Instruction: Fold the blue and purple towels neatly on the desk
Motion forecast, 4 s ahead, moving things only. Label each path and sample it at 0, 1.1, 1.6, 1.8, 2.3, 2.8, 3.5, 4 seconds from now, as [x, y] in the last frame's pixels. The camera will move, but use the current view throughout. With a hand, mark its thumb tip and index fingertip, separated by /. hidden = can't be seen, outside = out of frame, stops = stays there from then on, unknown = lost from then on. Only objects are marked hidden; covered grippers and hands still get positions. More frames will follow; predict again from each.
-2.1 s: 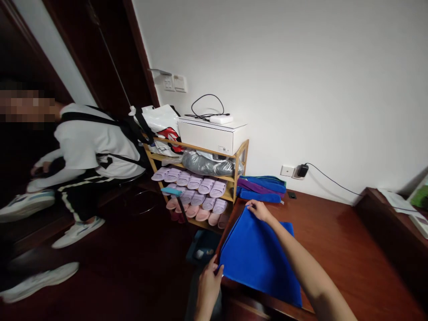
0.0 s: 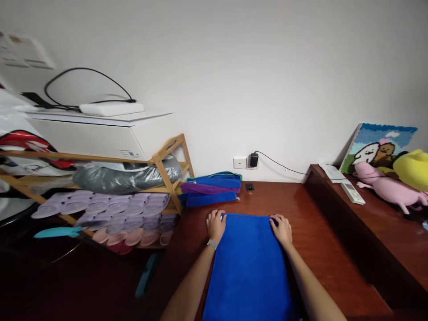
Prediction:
left hand: [224, 215]/[224, 212] [242, 222]/[243, 212] [238, 228]/[238, 218] [246, 253]/[246, 238] [241, 269]/[243, 251] [225, 279]/[226, 259] [228, 279]/[228, 258] [240, 259]/[240, 243]
right hand: [271, 220]/[270, 217] [252, 223]/[253, 213] [266, 228]/[268, 217] [250, 252]/[251, 237] [257, 268]/[257, 249] [280, 277]/[282, 258] [279, 279]/[282, 261] [256, 257]/[259, 241]

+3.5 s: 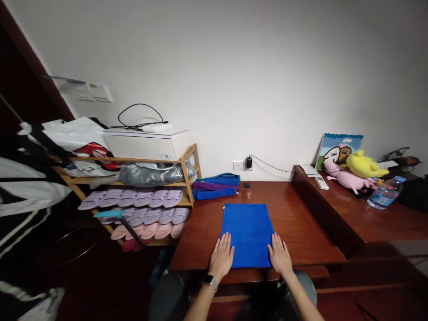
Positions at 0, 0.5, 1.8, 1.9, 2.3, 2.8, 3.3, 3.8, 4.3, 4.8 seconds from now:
left hand: [231, 248]/[231, 235] [240, 235]/[239, 225] [231, 224]/[230, 215] [235, 220]/[235, 211] [240, 215]/[240, 207] [240, 213]/[241, 204] [229, 216]/[229, 208] [226, 267]/[227, 249] [226, 269]/[230, 253] [226, 270]/[230, 254]
right hand: [269, 246]/[272, 236] [252, 232]/[254, 223] [263, 221]/[267, 214] [259, 216]/[262, 210] [247, 213]/[249, 206] [253, 212]/[255, 205] [266, 217]/[268, 211] [281, 238]/[280, 232] [283, 240]/[281, 234] [285, 258]/[281, 252]

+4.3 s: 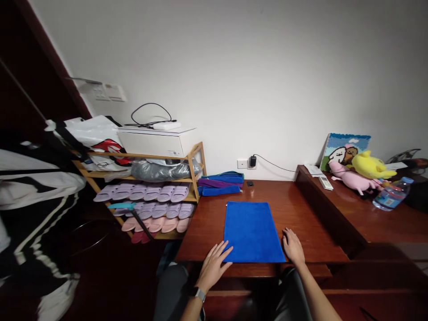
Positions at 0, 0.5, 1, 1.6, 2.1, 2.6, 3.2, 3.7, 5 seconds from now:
blue towel: [251, 231] [251, 231] [253, 231] [265, 228] [276, 220] [283, 203] [284, 191] [283, 190] [286, 196]
blue towel: [221, 191] [221, 191] [221, 191] [221, 191] [221, 191] [221, 191] [221, 191] [221, 191] [213, 180]
left hand: [229, 261]/[233, 246] [229, 262]/[233, 247] [225, 257]/[228, 243] [209, 229]/[209, 224] [208, 229]/[209, 224] [208, 230]/[208, 225] [206, 232]/[206, 226] stops
right hand: [285, 236]/[283, 231] [286, 252]/[282, 247] [262, 245]/[262, 240] [267, 233]/[271, 225] [265, 219]/[269, 214] [273, 209]/[276, 203] [274, 196]/[278, 192] [273, 194]/[275, 191] [218, 169]/[217, 169]

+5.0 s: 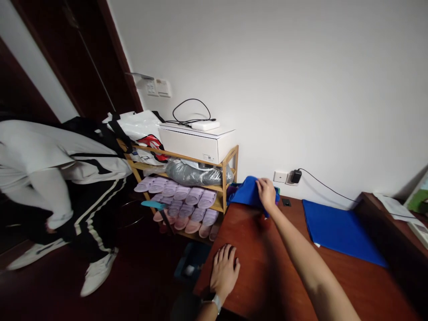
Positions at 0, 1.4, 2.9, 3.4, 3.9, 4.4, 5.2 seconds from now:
blue towel: [249, 193] [314, 270] outside outside [297, 295] [292, 283] [297, 282]
left hand: [234, 259]/[236, 248] [245, 300]/[240, 289] [204, 271]/[201, 263] [212, 242]/[211, 240] [233, 226]/[233, 228] [236, 223]/[238, 220] [269, 245]/[270, 233]

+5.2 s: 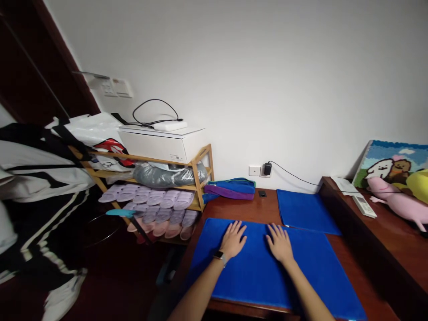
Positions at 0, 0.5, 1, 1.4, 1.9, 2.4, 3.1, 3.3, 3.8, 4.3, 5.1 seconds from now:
left hand: [244, 236]/[246, 225] [216, 228]/[214, 219] [225, 227]/[225, 218] [251, 233]/[251, 222] [225, 229]/[225, 219] [228, 254]/[227, 240] [247, 269]/[249, 253] [251, 267]/[251, 251] [210, 268]/[208, 251] [232, 250]/[233, 237] [215, 233]/[212, 223]
right hand: [269, 236]/[269, 226] [306, 242]/[308, 234] [305, 239]/[308, 233] [276, 237]/[277, 227] [305, 248]/[306, 237] [299, 268]/[300, 254] [276, 269]/[277, 253] [264, 268]/[265, 252] [333, 285]/[331, 269] [305, 262]/[305, 250] [321, 250]/[324, 242]

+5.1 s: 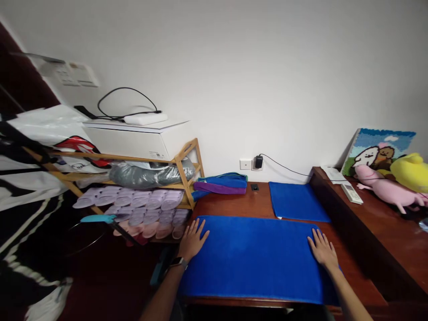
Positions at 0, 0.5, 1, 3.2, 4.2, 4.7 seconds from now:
blue towel: [258, 257] [258, 257] [258, 257] hidden [247, 258] [222, 267]
left hand: [206, 232]/[203, 221] [233, 227]/[232, 217] [206, 228]/[203, 217] unknown
right hand: [311, 239]/[314, 230] [266, 230]/[267, 220] [306, 234]/[309, 225] unknown

